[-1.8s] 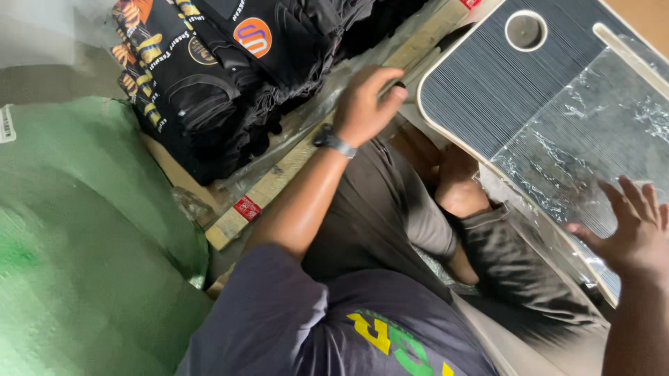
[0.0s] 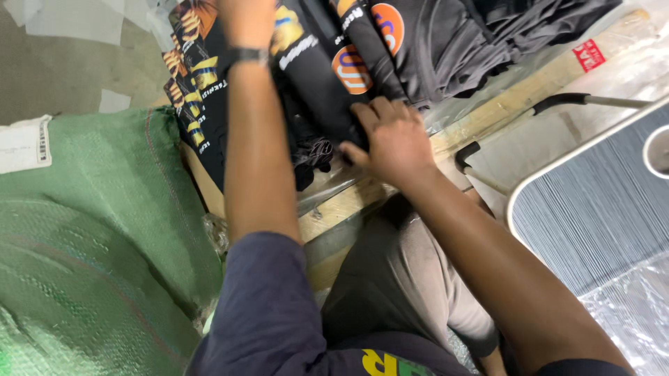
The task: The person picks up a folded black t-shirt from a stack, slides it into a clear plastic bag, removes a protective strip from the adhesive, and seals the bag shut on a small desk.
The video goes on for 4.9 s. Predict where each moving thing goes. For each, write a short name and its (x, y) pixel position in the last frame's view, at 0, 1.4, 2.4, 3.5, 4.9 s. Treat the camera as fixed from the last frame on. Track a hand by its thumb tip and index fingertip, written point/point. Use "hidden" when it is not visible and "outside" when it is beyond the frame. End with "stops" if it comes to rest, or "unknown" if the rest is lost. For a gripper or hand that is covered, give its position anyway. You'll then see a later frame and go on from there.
folded black printed t-shirt: (324, 68) hidden outside outside outside
clear plastic bag: (622, 313) (622, 313) (622, 313) outside outside
left hand: outside outside outside (656, 352)/(663, 354) outside
right hand: (342, 152)/(357, 112) outside outside outside outside

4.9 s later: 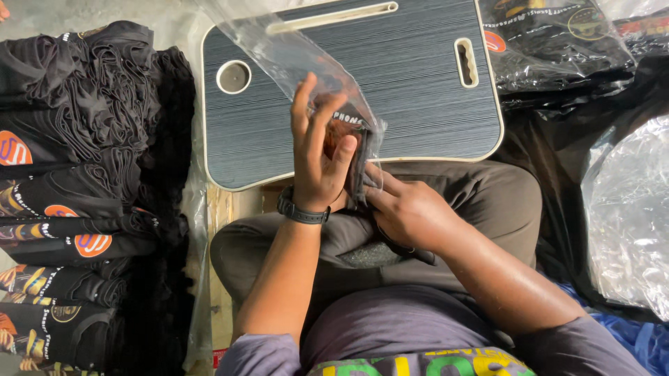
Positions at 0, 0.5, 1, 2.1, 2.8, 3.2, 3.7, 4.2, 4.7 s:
folded black printed t-shirt: (361, 172) (410, 203) (395, 177) (353, 153) (356, 141) (374, 134) (368, 130) (366, 80) (370, 86)
clear plastic bag: (303, 78) (386, 93) (408, 131) (351, 107) (342, 101) (355, 100) (352, 95) (357, 56) (360, 66)
left hand: (353, 144)/(344, 102) (420, 210)/(400, 125) (364, 217)/(349, 141) (302, 132)/(306, 129) (304, 115)/(312, 132) (309, 109)/(318, 124) (311, 105)/(318, 124) (314, 38)/(311, 56) (322, 166)/(319, 163)
right hand: (381, 213)/(363, 196) (404, 175)/(391, 167) (374, 228)/(378, 174) (332, 160)/(330, 127) (336, 134)/(338, 115) (402, 120)/(401, 87) (400, 138)/(399, 90) (389, 107)/(373, 72) (358, 171)/(361, 134)

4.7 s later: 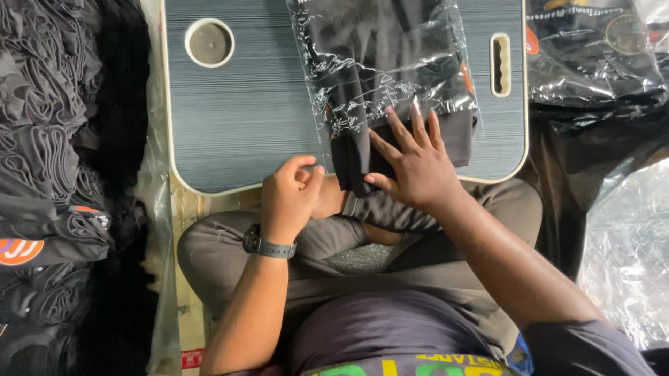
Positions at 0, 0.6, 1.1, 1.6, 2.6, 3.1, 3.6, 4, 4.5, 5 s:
folded black printed t-shirt: (389, 84) (375, 94) (372, 95) (367, 96) (362, 92) (363, 95) (364, 77) (363, 67) (367, 69) (371, 71)
clear plastic bag: (385, 61) (372, 64) (368, 68) (364, 79) (367, 74) (362, 68) (361, 67) (361, 73) (366, 74) (367, 74)
left hand: (320, 175)/(315, 167) (301, 175)/(302, 177) (302, 178)/(303, 179) (305, 177)/(308, 181) (378, 211)/(366, 189) (372, 211)/(368, 210) (372, 212)/(367, 176) stops
right hand: (364, 186)/(369, 139) (375, 202)/(352, 150) (347, 218)/(334, 151) (351, 203)/(319, 158) (342, 200)/(345, 142) (336, 130)/(350, 81) (329, 94)/(338, 46) (324, 69)/(334, 20) (334, 140)/(336, 92) (380, 163)/(365, 132)

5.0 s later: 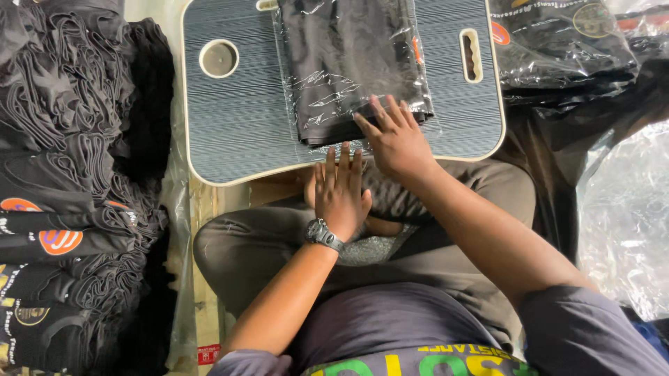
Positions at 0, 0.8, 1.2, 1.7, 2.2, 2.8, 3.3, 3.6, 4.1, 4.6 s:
folded black printed t-shirt: (353, 65) (338, 57) (350, 70) stops
clear plastic bag: (353, 71) (345, 61) (345, 71) (351, 68) (355, 77) (358, 81) (357, 82) (357, 84) (354, 83) (352, 79)
left hand: (365, 197)/(359, 157) (366, 201)/(357, 159) (350, 198)/(356, 166) (313, 171)/(317, 151) (309, 170)/(310, 166) (300, 153)/(300, 151) (301, 154)/(300, 155) (302, 155)/(299, 156) (300, 158)/(293, 146) (301, 154)/(303, 148)
right hand: (371, 148)/(356, 121) (329, 144)/(325, 97) (403, 186)/(397, 134) (414, 162)/(411, 126) (427, 160)/(421, 154) (430, 138)/(436, 139) (431, 139)/(446, 139) (426, 137)/(436, 134) (426, 135)/(437, 130) (423, 131)/(419, 110)

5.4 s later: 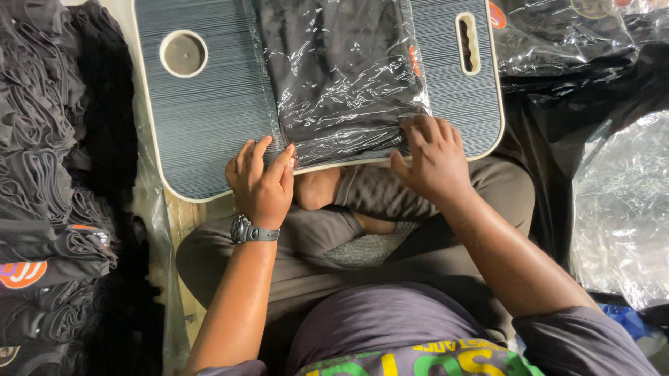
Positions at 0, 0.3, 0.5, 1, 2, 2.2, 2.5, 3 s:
folded black printed t-shirt: (343, 75) (343, 75) (343, 75) (343, 75) (343, 75) (341, 58) (355, 79) (396, 148)
clear plastic bag: (343, 78) (342, 72) (339, 69) (339, 69) (339, 69) (340, 65) (351, 77) (368, 134)
left hand: (290, 163)/(293, 153) (291, 164)/(291, 154) (300, 163)/(294, 138) (335, 94)/(315, 57) (306, 29)/outside (285, 107)/(264, 81) (292, 147)/(263, 114) (277, 130)/(250, 91)
right hand: (393, 161)/(406, 132) (417, 158)/(434, 128) (397, 172)/(417, 116) (337, 101)/(353, 50) (345, 30)/outside (331, 171)/(325, 92) (346, 176)/(332, 158) (496, 140)/(471, 100)

